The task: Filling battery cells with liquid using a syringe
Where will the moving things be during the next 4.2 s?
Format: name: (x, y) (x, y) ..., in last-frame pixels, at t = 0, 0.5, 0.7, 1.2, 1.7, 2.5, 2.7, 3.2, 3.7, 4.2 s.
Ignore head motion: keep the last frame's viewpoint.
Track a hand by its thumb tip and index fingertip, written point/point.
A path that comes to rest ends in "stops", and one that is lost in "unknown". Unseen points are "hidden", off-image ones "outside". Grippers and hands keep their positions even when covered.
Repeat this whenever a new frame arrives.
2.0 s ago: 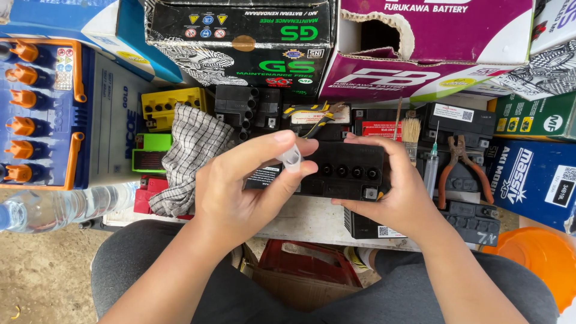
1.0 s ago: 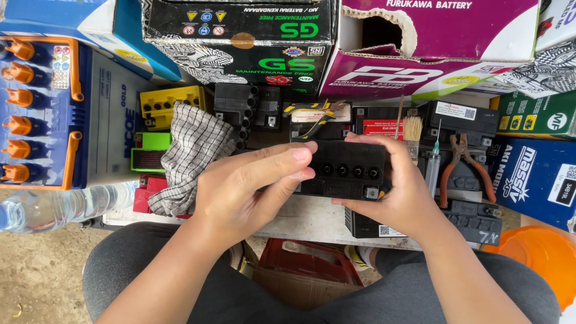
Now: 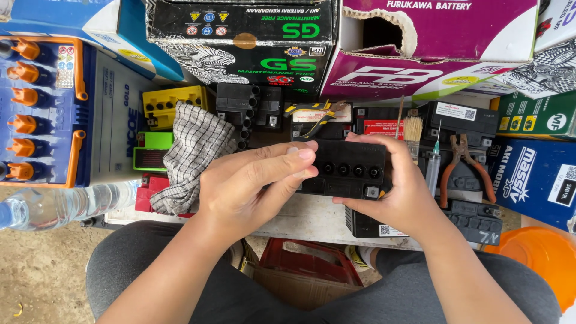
clear plastic syringe without needle: hidden (280, 156) hidden hidden hidden (251, 168) (253, 172) (258, 184) stops
black six-cell motorcycle battery: (342, 169) (338, 169) (337, 169) (336, 181) (335, 171) (336, 172) (335, 172) (336, 172) (336, 175) (342, 177)
black battery cap strip: (249, 115) (249, 115) (249, 115) (249, 115) (249, 115) (249, 115) (249, 115) (249, 115) (254, 115) (341, 136)
left hand: (308, 171)/(304, 158) (295, 162)/(282, 142) (282, 153)/(268, 128) (274, 140)/(264, 110) (267, 127)/(259, 96) (267, 153)/(269, 126) (268, 157)/(270, 137) (263, 147)/(263, 122) (243, 137)/(248, 95) (289, 143)/(305, 117)
right hand: (339, 202)/(364, 138) (338, 202)/(363, 138) (339, 202)/(364, 139) (341, 207)/(365, 157) (338, 202)/(361, 142) (339, 201)/(359, 138) (339, 201)/(360, 138) (339, 201)/(361, 135) (348, 204)/(371, 130) (404, 163)/(419, 127)

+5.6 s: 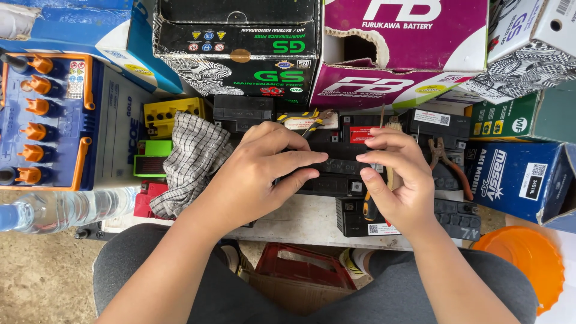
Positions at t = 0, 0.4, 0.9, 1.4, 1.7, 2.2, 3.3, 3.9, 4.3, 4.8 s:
black battery cap strip: (335, 166) (334, 166) (334, 166) (332, 168) (330, 167) (323, 167) (319, 168) (318, 166) (320, 166) (324, 167)
left hand: (316, 172)/(327, 156) (314, 171)/(327, 156) (315, 173)/(326, 158) (312, 174)/(323, 156) (311, 175)/(322, 155) (310, 175)/(321, 141) (294, 158)/(310, 127) (297, 156)/(309, 129) (303, 158)/(314, 132) (320, 166)/(322, 128)
right hand: (366, 169)/(360, 159) (365, 167)/(359, 158) (365, 167)/(359, 162) (362, 167)/(357, 164) (361, 165)/(355, 163) (359, 164)/(356, 157) (340, 164)/(340, 137) stops

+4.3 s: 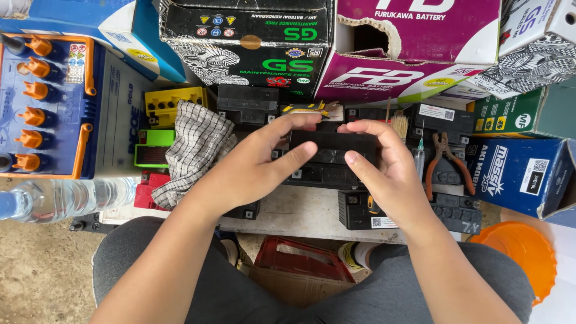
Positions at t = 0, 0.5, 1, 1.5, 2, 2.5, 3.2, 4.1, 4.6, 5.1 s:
left hand: (313, 148)/(323, 122) (329, 156)/(331, 119) (332, 170)/(334, 123) (323, 149)/(334, 123) (325, 152)/(334, 121) (328, 153)/(334, 120) (330, 152)/(331, 120) (308, 154)/(319, 114) (331, 155)/(328, 112) (332, 156)/(327, 111)
right hand: (347, 154)/(347, 128) (347, 155)/(346, 128) (343, 158)/(342, 128) (342, 159)/(341, 128) (342, 153)/(341, 129) (344, 154)/(342, 128) (348, 150)/(345, 125) (360, 155)/(349, 130) (352, 155)/(348, 126) (351, 155)/(352, 127)

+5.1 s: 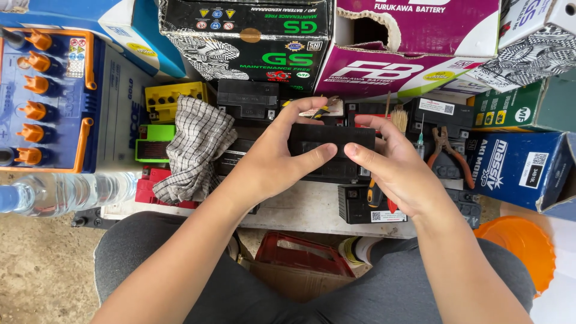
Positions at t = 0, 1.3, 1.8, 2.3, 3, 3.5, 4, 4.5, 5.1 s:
left hand: (331, 148)/(327, 103) (299, 143)/(318, 120) (294, 144)/(317, 112) (294, 145)/(317, 120) (294, 145)/(317, 120) (295, 147)/(315, 124) (309, 144)/(318, 125) (318, 148)/(321, 129) (319, 148)/(320, 129)
right hand: (350, 147)/(351, 121) (366, 153)/(357, 120) (369, 151)/(362, 116) (368, 151)/(363, 117) (366, 152)/(363, 117) (365, 151)/(361, 117) (360, 150)/(356, 117) (348, 148)/(351, 113) (345, 149)/(352, 116)

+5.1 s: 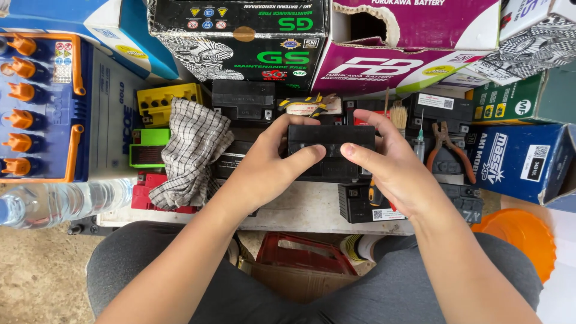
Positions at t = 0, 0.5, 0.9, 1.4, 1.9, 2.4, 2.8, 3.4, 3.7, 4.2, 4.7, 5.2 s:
black six-cell motorcycle battery: (330, 153) (332, 154) (332, 152) (330, 153) (331, 153) (331, 155) (335, 158) (540, 264) outside outside (573, 279) (572, 280)
black battery cap strip: (332, 150) (333, 149) (333, 148) (330, 150) (331, 150) (331, 151) (336, 155) (541, 263) outside outside outside outside
left hand: (319, 149)/(320, 130) (328, 148)/(320, 130) (328, 148)/(319, 129) (307, 147)/(318, 120) (305, 140)/(319, 116) (303, 191)/(304, 109) (311, 190)/(320, 132) (502, 283)/(553, 204) outside (541, 281)/(562, 266) (519, 268)/(522, 254) (525, 270)/(526, 250)
right hand: (346, 149)/(351, 115) (340, 151)/(347, 114) (340, 150)/(348, 117) (353, 152)/(350, 114) (353, 150)/(352, 114) (342, 188)/(354, 108) (334, 190)/(351, 134) (509, 294)/(572, 249) outside (572, 310)/outside (562, 294)/outside (568, 298)/outside

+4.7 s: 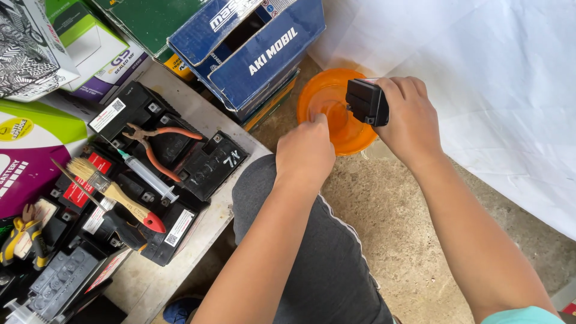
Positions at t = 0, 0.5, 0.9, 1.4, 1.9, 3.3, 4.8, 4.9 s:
black six-cell motorcycle battery: (367, 102) (367, 103) (367, 105) (357, 119) (363, 119) (357, 127) (350, 129) (350, 128)
black battery cap strip: (365, 94) (364, 95) (366, 98) (355, 112) (364, 109) (357, 116) (350, 114) (350, 112)
left hand: (321, 143)/(317, 127) (320, 142)/(314, 123) (322, 142)/(315, 124) (363, 108)/(319, 125) (385, 107)/(330, 115) (371, 113)/(329, 116) (358, 114)/(319, 121) (358, 114)/(319, 121)
right hand: (374, 119)/(380, 84) (378, 119)/(377, 86) (364, 125)/(384, 89) (343, 130)/(378, 114) (347, 147)/(383, 128) (352, 100)/(347, 114) (350, 108)/(343, 121) (350, 107)/(343, 121)

